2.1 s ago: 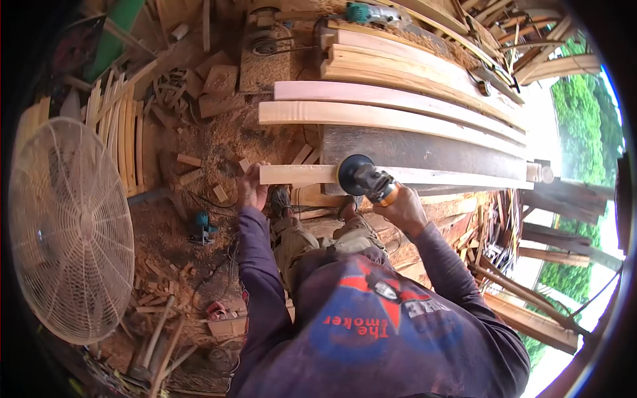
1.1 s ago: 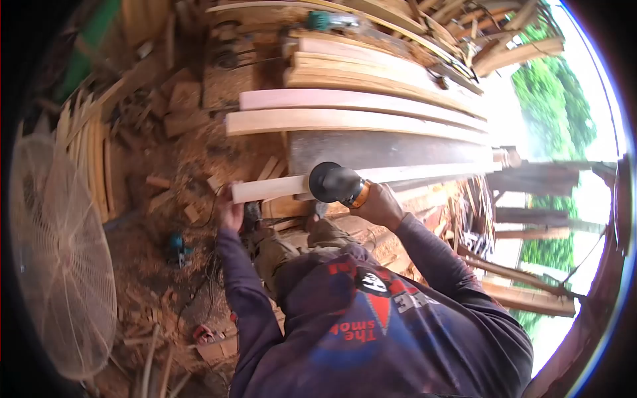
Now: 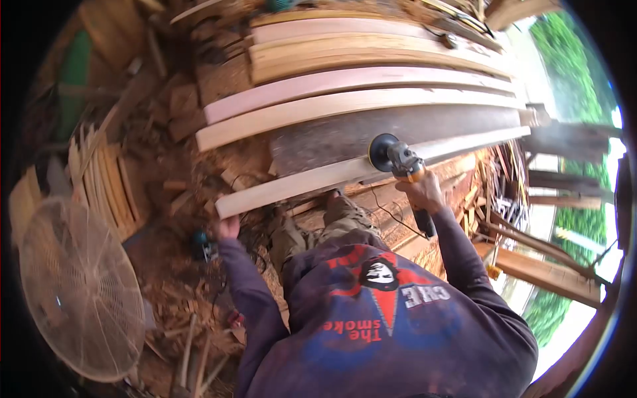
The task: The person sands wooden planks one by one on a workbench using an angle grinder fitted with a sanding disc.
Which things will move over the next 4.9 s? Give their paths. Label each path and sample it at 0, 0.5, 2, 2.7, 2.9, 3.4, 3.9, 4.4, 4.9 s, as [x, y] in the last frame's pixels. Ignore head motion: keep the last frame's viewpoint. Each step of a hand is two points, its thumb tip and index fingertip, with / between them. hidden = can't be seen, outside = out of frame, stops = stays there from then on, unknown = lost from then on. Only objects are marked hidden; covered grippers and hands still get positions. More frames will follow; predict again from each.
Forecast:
orange angle grinder with sanding disc: [406, 166] [285, 188] [244, 229] [422, 179] [392, 175] [271, 219] [353, 204] [465, 167] [448, 163]
long pale wooden plank: [366, 166] [355, 169] [367, 168] [370, 168] [353, 175] [350, 175] [383, 169] [393, 165] [374, 170]
left hand: [213, 211]/[217, 198] [220, 200]/[222, 195] [224, 204]/[229, 195] [216, 209]/[220, 200] [225, 217]/[224, 206] [228, 214]/[230, 207] [228, 216]/[228, 208] [229, 217]/[223, 210] [222, 218]/[227, 210]
right hand: [400, 186]/[406, 177] [288, 209]/[297, 193] [259, 250]/[268, 236] [412, 193]/[417, 193] [386, 194]/[390, 191] [276, 238]/[285, 217] [357, 223]/[367, 208] [463, 180]/[467, 177] [439, 174]/[441, 174]

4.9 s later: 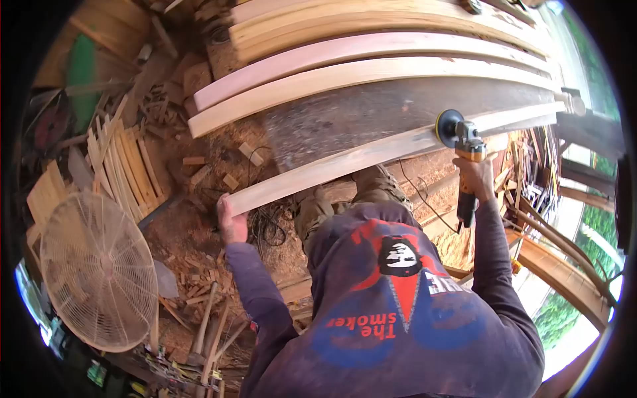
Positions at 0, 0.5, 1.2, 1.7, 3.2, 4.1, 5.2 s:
orange angle grinder with sanding disc: [469, 148] [343, 177] [238, 209] [329, 197] [525, 135] [491, 131] [561, 119]
long pale wooden plank: [383, 150] [375, 153] [339, 170] [356, 161] [411, 143] [400, 139] [461, 120]
left hand: [220, 202]/[226, 193] [228, 201]/[228, 193] [230, 199]/[232, 188] [229, 200]/[231, 192] [212, 196]/[211, 194] [207, 195]/[206, 199] [365, 133]/[361, 142]
right hand: [457, 160]/[461, 160] [337, 202]/[348, 191] [242, 228]/[252, 208] [332, 218]/[343, 204] [520, 144]/[521, 145] [492, 147]/[494, 142] [561, 127]/[561, 127]

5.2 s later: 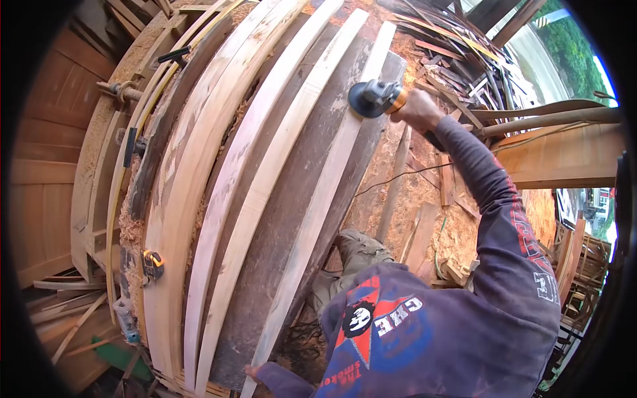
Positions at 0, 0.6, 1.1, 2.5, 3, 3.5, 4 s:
orange angle grinder with sanding disc: [385, 99] [374, 94] [353, 167] [403, 38] [408, 33] [342, 195] [383, 246]
long pale wooden plank: [318, 207] [312, 219] [304, 229] [348, 173] [350, 179] [307, 218] [308, 223]
left hand: [243, 362]/[248, 364] [240, 362]/[244, 362] [241, 361]/[244, 360] [328, 238]/[322, 244] [321, 252]/[313, 258] [250, 343]/[244, 349] [297, 292]/[278, 278]
right hand: [395, 118]/[397, 110] [382, 114]/[386, 107] [366, 189]/[366, 173] [401, 52]/[407, 49] [405, 46]/[409, 44] [356, 214]/[357, 197] [383, 273]/[387, 253]

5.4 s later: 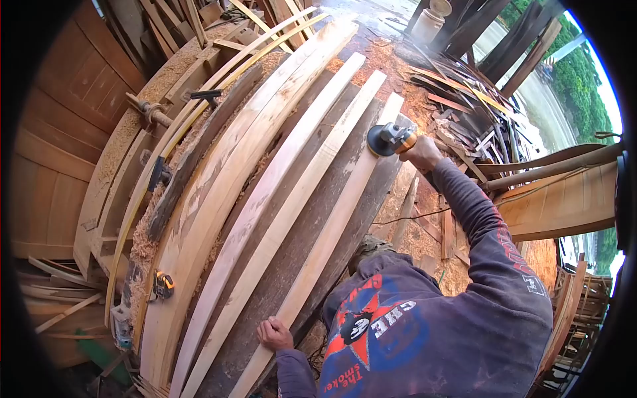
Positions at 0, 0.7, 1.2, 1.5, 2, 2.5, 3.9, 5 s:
orange angle grinder with sanding disc: [398, 140] [416, 96] [387, 165] [356, 224] [339, 265] [379, 175] [376, 173] [373, 236]
long pale wooden plank: [326, 239] [334, 228] [322, 250] [305, 279] [296, 296] [310, 268] [315, 261] [315, 280]
left hand: [271, 317]/[273, 326] [271, 317]/[273, 324] [271, 318]/[273, 325] [270, 318]/[273, 325] [269, 319]/[272, 326] [269, 318]/[273, 326] [270, 318]/[273, 324] [290, 331]/[272, 328]
right hand: [401, 157]/[404, 150] [415, 110]/[420, 108] [391, 185]/[393, 174] [363, 242]/[361, 228] [349, 281]/[350, 263] [385, 193]/[387, 181] [378, 192]/[381, 182] [379, 254]/[383, 239]

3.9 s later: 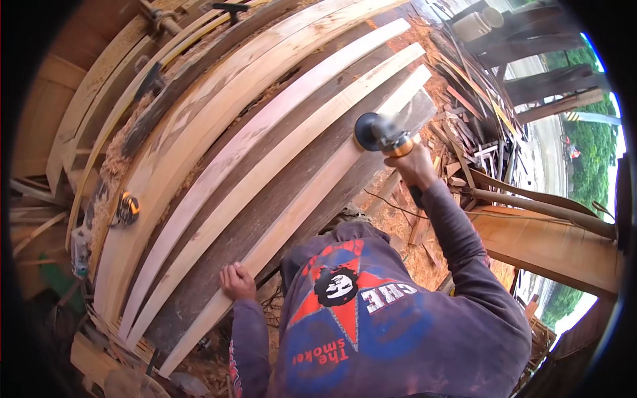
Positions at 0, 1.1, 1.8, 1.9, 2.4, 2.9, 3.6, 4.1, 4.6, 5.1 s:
orange angle grinder with sanding disc: [392, 140] [369, 203] [447, 105] [454, 102] [422, 130] [318, 233] [416, 160] [455, 106] [421, 123] [317, 228]
long pale wooden plank: [297, 211] [292, 232] [344, 184] [347, 183] [328, 190] [280, 244] [318, 203] [336, 187] [313, 210] [261, 263]
left hand: [236, 263]/[237, 270] [254, 281]/[236, 274] [250, 284]/[232, 277] [258, 285]/[230, 274] [251, 282]/[234, 276] [254, 280]/[237, 276] [254, 280]/[239, 275] [252, 282]/[237, 275] stops
right hand: [389, 160]/[394, 150] [370, 223]/[378, 209] [441, 116]/[446, 116] [446, 112]/[450, 112] [417, 147]/[422, 144] [321, 253]/[329, 235] [412, 178]/[418, 171] [448, 117]/[452, 117] [418, 141]/[421, 133] [317, 247]/[323, 230]

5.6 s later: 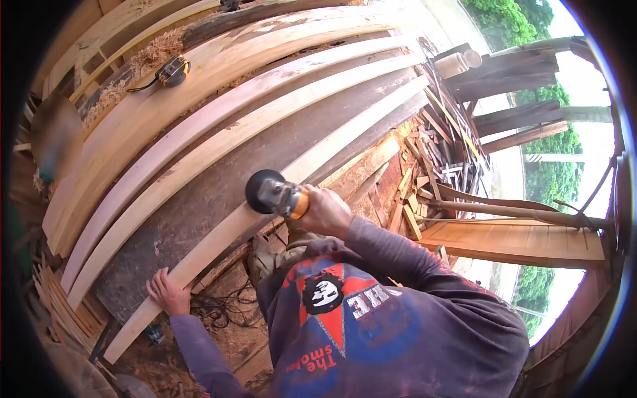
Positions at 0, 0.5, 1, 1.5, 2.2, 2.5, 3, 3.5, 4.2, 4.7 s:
orange angle grinder with sanding disc: [285, 199] [359, 149] [396, 120] [356, 141] [255, 198] [325, 166] [398, 118] [405, 114] [228, 222] [175, 265]
long pale wooden plank: [251, 210] [273, 192] [279, 180] [268, 182] [222, 210] [242, 195] [287, 168] [279, 176] [209, 221] [201, 230]
left hand: [186, 279]/[164, 268] [187, 277]/[168, 269] [195, 258]/[174, 241] [205, 240]/[186, 223] [208, 233]/[186, 227] [207, 234]/[186, 226] [205, 237]/[187, 222] [205, 239]/[187, 222] [92, 300]/[86, 314] [91, 308]/[94, 321]
right hand: [295, 217]/[300, 200] [362, 167]/[365, 157] [392, 135]/[394, 133] [357, 157]/[361, 148] [264, 222]/[273, 203] [324, 187]/[333, 175] [392, 130]/[397, 131] [399, 126]/[402, 125] [232, 246]/[236, 227] [185, 285]/[189, 268]

